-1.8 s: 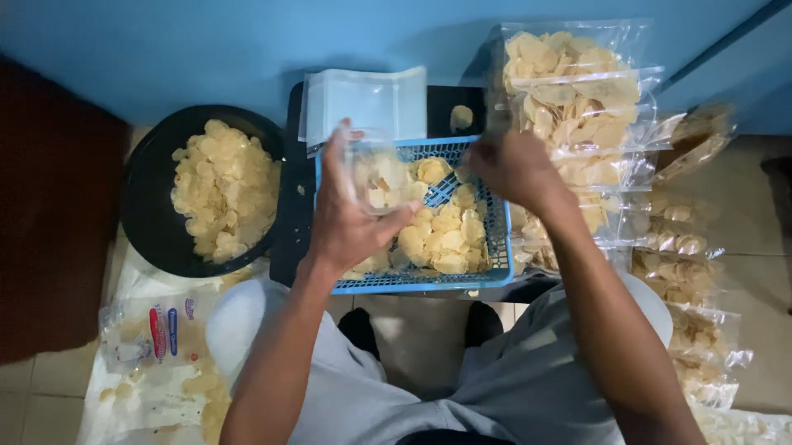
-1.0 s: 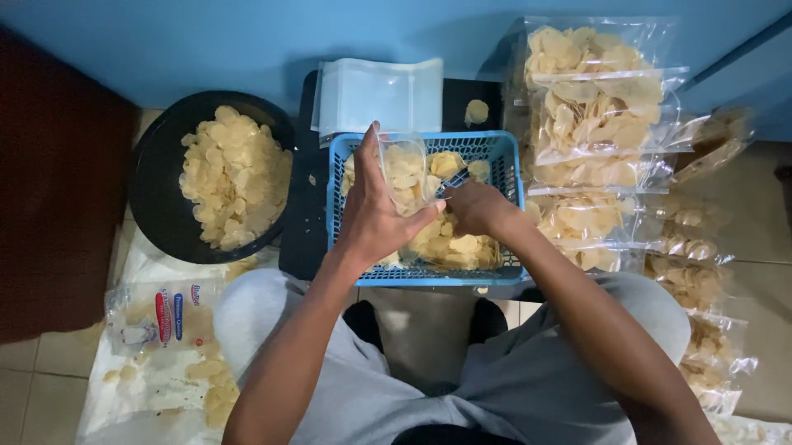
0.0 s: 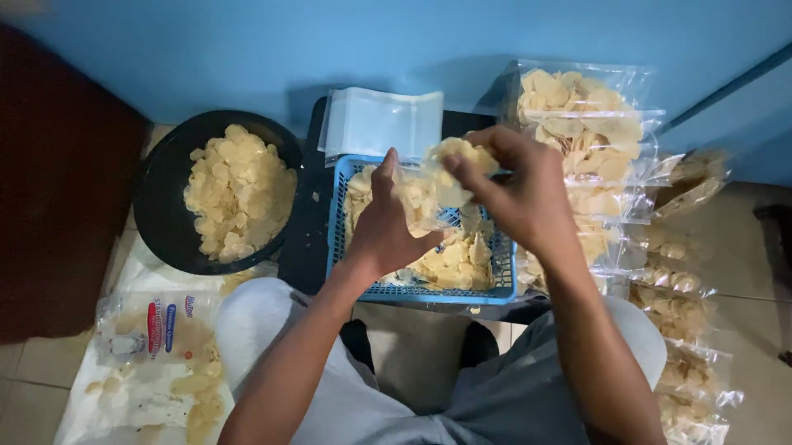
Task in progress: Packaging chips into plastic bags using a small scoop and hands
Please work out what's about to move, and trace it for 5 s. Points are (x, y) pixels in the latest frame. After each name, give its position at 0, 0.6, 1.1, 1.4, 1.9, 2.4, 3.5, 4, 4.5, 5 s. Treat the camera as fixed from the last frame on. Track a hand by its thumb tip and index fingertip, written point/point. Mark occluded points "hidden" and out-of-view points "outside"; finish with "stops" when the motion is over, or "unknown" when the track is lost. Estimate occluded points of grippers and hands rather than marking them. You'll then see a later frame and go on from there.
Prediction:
clear plastic zip bag: (416, 198) (419, 193) (422, 190) (420, 192) (405, 182) (394, 182) (404, 190) (422, 199) (428, 201) (408, 189)
handful of chips: (455, 163) (435, 174) hidden hidden hidden hidden hidden hidden hidden hidden
handful of chips: hidden hidden hidden hidden hidden hidden (468, 203) (449, 172) (435, 181) hidden
left hand: (444, 225)/(390, 145) (445, 219)/(389, 141) (435, 216)/(404, 135) (442, 223)/(400, 144) (451, 214)/(379, 134) (439, 209)/(360, 132) (442, 222)/(370, 140) (451, 232)/(396, 146) (458, 234)/(400, 151) (449, 222)/(374, 142)
right hand: (453, 162)/(462, 144) (435, 179)/(451, 167) (383, 266)/(377, 257) (429, 194)/(431, 183) (481, 151)/(480, 148) (480, 238)/(470, 231) (468, 210)/(479, 204) (451, 178)/(452, 171) (456, 186)/(456, 163) (489, 167)/(485, 168)

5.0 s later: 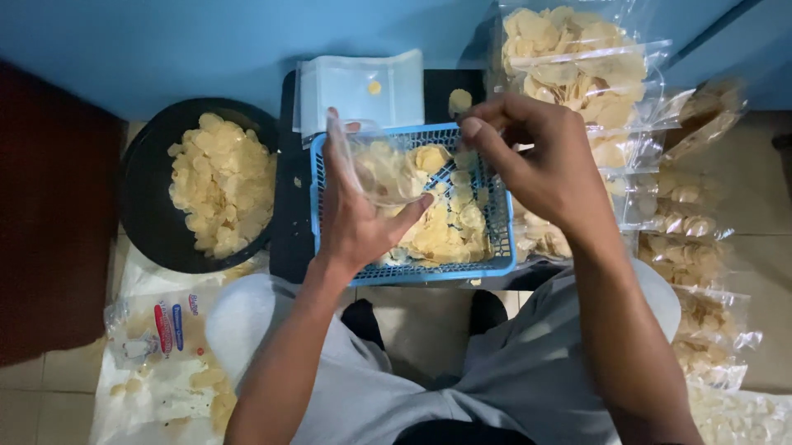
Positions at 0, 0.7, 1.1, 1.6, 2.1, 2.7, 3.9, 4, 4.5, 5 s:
clear plastic zip bag: (381, 167) (344, 153) (368, 165) (409, 182) (406, 183) (407, 181) (266, 139) (256, 137) (250, 138) (308, 150)
handful of chips: hidden hidden (445, 190) (441, 154) (419, 159) hidden hidden hidden hidden hidden
left hand: (431, 198)/(335, 118) (399, 181)/(307, 113) (412, 190)/(317, 113) (440, 221)/(371, 132) (440, 220)/(378, 130) (443, 217)/(377, 132) (327, 161)/(203, 99) (315, 156)/(187, 95) (312, 155)/(179, 97) (358, 170)/(228, 100)
right hand: (465, 133)/(461, 135) (426, 240)/(440, 230) (443, 200)/(444, 186) (436, 161)/(453, 137) (420, 171)/(423, 144) (427, 163)/(437, 164) (353, 256)/(345, 196) (363, 242)/(352, 197) (362, 226)/(354, 178) (461, 209)/(440, 202)

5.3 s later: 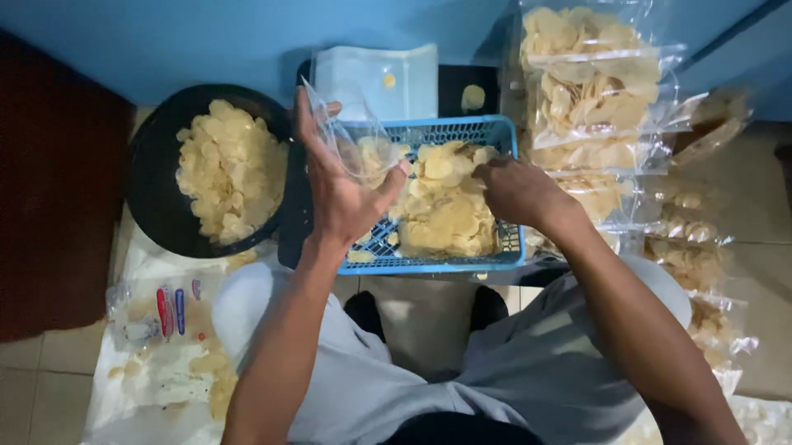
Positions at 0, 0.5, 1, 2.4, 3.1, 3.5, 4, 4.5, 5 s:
clear plastic zip bag: (359, 142) (386, 158) (378, 159) (412, 167) (419, 170) (421, 170) (417, 167) (382, 153) (383, 152)
handful of chips: hidden hidden hidden (479, 119) (431, 152) hidden hidden hidden hidden
left hand: (399, 163)/(307, 94) (419, 187)/(344, 104) (410, 198)/(347, 128) (433, 201)/(379, 114) (442, 209)/(392, 126) (444, 209)/(396, 129) (438, 204)/(381, 125) (416, 188)/(346, 107) (414, 184)/(344, 106)
right hand: (495, 190)/(481, 178) (478, 202)/(475, 178) (457, 199)/(469, 198) (482, 123)/(473, 95) (440, 154)/(442, 128) (434, 143)/(439, 128) (452, 134)/(443, 120) (480, 175)/(479, 172) (461, 197)/(469, 193)

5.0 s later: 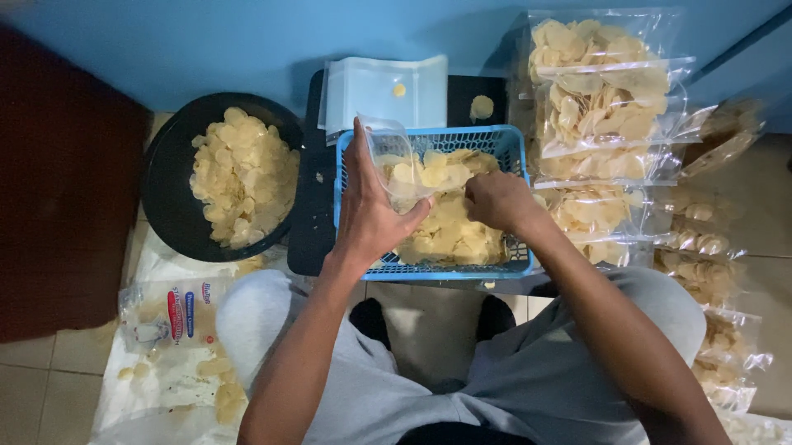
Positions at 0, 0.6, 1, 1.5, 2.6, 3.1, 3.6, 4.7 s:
clear plastic zip bag: (396, 164) (422, 175) (421, 177) (424, 177) (418, 180) (420, 181) (401, 167) (405, 169)
handful of chips: hidden (478, 119) (443, 135) (446, 128) (430, 130) hidden hidden hidden
left hand: (426, 196)/(360, 119) (444, 210)/(392, 131) (443, 210)/(389, 130) (445, 209)/(392, 130) (442, 206)/(388, 124) (441, 208)/(388, 125) (440, 200)/(365, 124) (430, 199)/(365, 120)
right hand: (469, 209)/(477, 205) (474, 145)/(477, 124) (445, 150)/(456, 142) (446, 146)/(455, 126) (434, 153)/(445, 145) (431, 142)/(420, 132) (503, 215)/(509, 213) (473, 250)/(465, 243)

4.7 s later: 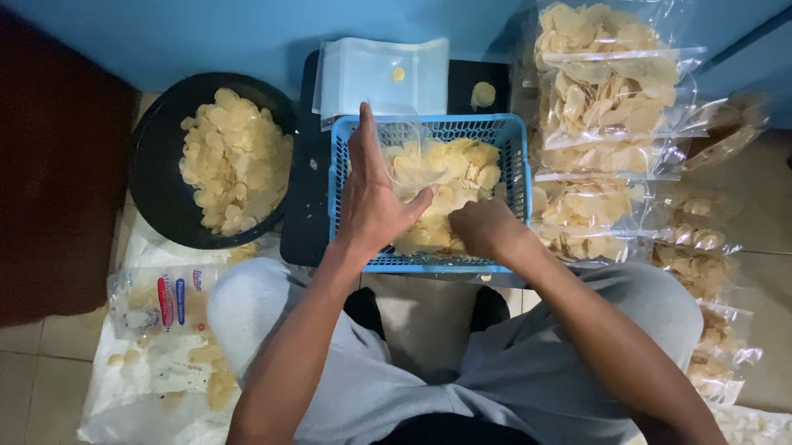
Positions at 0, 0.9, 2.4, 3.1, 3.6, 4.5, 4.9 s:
clear plastic zip bag: (406, 155) (417, 162) (419, 164) (411, 163) stops
handful of chips: hidden (479, 125) (436, 136) (415, 138) hidden hidden hidden
left hand: (431, 186)/(365, 102) (446, 194)/(381, 113) (438, 198)/(388, 113) (444, 197)/(386, 115) (439, 197)/(384, 115) (435, 188)/(382, 104) (433, 187)/(379, 101)
right hand: (472, 240)/(464, 232) (497, 127)/(494, 104) (454, 135)/(466, 114) (437, 133)/(448, 125) (427, 135)/(441, 136) (517, 157)/(496, 145) (491, 172)/(483, 163)

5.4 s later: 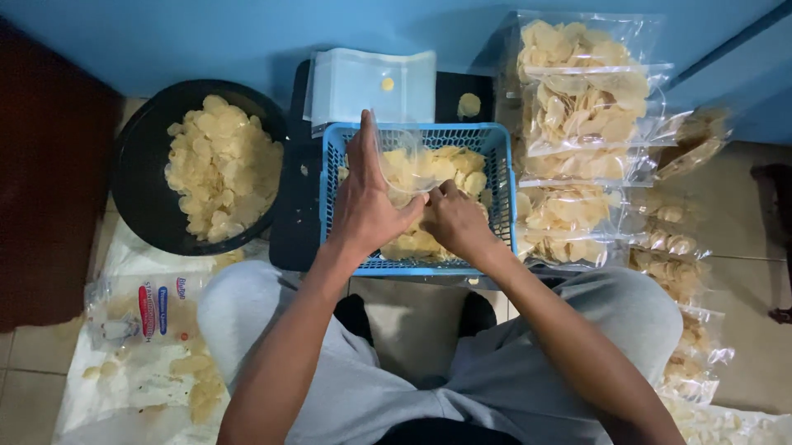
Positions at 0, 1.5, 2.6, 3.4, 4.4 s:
handful of chips: hidden (469, 125) (422, 145) hidden hidden
left hand: (422, 192)/(366, 108) (435, 198)/(381, 109) (438, 201)/(387, 113) (444, 201)/(380, 113) (426, 198)/(361, 110)
right hand: (429, 224)/(433, 200) (490, 132)/(502, 123) (432, 145)/(434, 143) (422, 144)/(436, 150) (467, 191)/(478, 182)

